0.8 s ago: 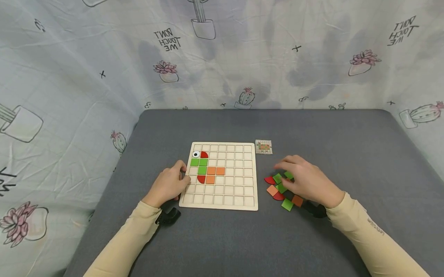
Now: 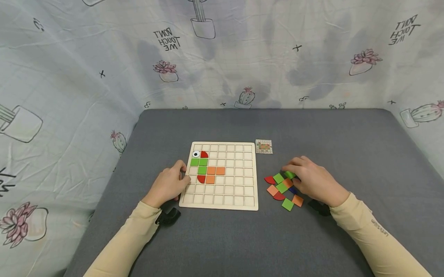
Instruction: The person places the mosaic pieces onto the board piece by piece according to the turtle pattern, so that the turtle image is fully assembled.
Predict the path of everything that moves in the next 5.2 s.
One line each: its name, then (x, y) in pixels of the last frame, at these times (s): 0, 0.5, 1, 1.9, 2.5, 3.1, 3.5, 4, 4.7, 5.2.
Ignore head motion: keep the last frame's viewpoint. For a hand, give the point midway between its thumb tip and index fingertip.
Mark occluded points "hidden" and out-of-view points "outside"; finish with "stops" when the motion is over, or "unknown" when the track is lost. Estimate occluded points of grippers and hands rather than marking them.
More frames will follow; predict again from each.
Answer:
green square tile: (290, 175) (289, 175) (288, 174) (278, 171) (241, 180) (221, 179) stops
right hand: (289, 176) (286, 176) (286, 176) (275, 174) (238, 184) (217, 182) (216, 182) (219, 184) (220, 184) (230, 183)

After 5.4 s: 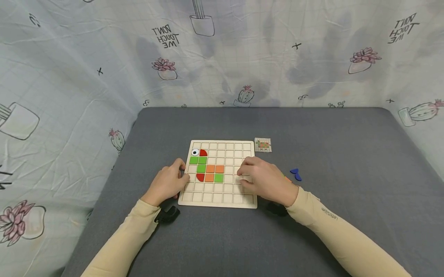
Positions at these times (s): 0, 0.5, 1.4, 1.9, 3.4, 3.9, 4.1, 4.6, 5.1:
green square tile: (277, 177) (277, 177) (277, 177) (277, 176) (279, 175) (272, 171) (264, 170) (244, 167) (232, 169)
right hand: (239, 181) (258, 179) (277, 178) (276, 179) (274, 178) (267, 175) (260, 174) (240, 171) (228, 172)

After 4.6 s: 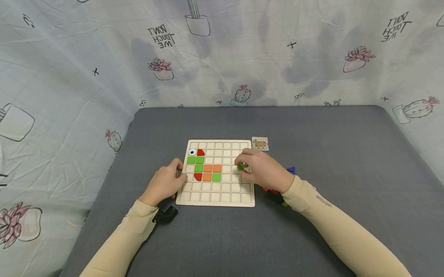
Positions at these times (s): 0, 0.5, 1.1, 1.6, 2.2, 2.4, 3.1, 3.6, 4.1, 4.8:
green square tile: (241, 166) (229, 168) (228, 168) stops
right hand: (237, 171) (225, 171) (224, 171) (225, 173) (236, 172) (243, 173) (259, 179) (262, 187) (266, 190) (263, 191)

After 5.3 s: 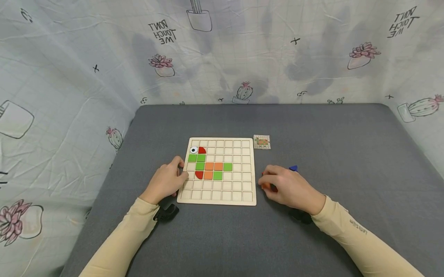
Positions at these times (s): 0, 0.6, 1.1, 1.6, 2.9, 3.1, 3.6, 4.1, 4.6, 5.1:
orange square tile: (266, 185) (244, 176) (231, 175) stops
right hand: (261, 189) (240, 182) (227, 178) (224, 178) (232, 180) (238, 180) (261, 175) (281, 174) (284, 179) (283, 182)

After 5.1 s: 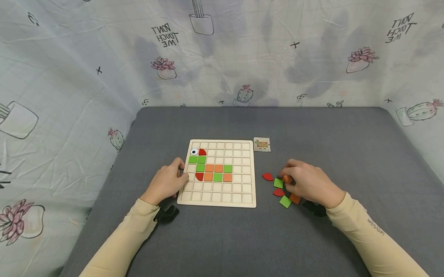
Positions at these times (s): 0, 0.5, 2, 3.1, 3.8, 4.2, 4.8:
orange square tile: (287, 179) (286, 179) (258, 168) (241, 165) stops
right hand: (282, 184) (282, 183) (254, 174) (235, 170) (237, 172) (237, 172) (246, 172)

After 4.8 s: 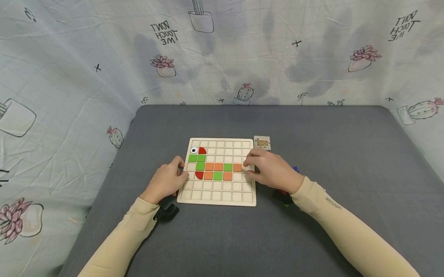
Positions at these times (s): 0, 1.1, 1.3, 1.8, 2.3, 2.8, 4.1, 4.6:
green square tile: hidden (277, 182) (277, 182) (277, 184) (278, 184) (266, 178) (239, 176) (237, 176)
right hand: (244, 172) (275, 184) (276, 185) (274, 187) (274, 187) (263, 182) (234, 180) (236, 181)

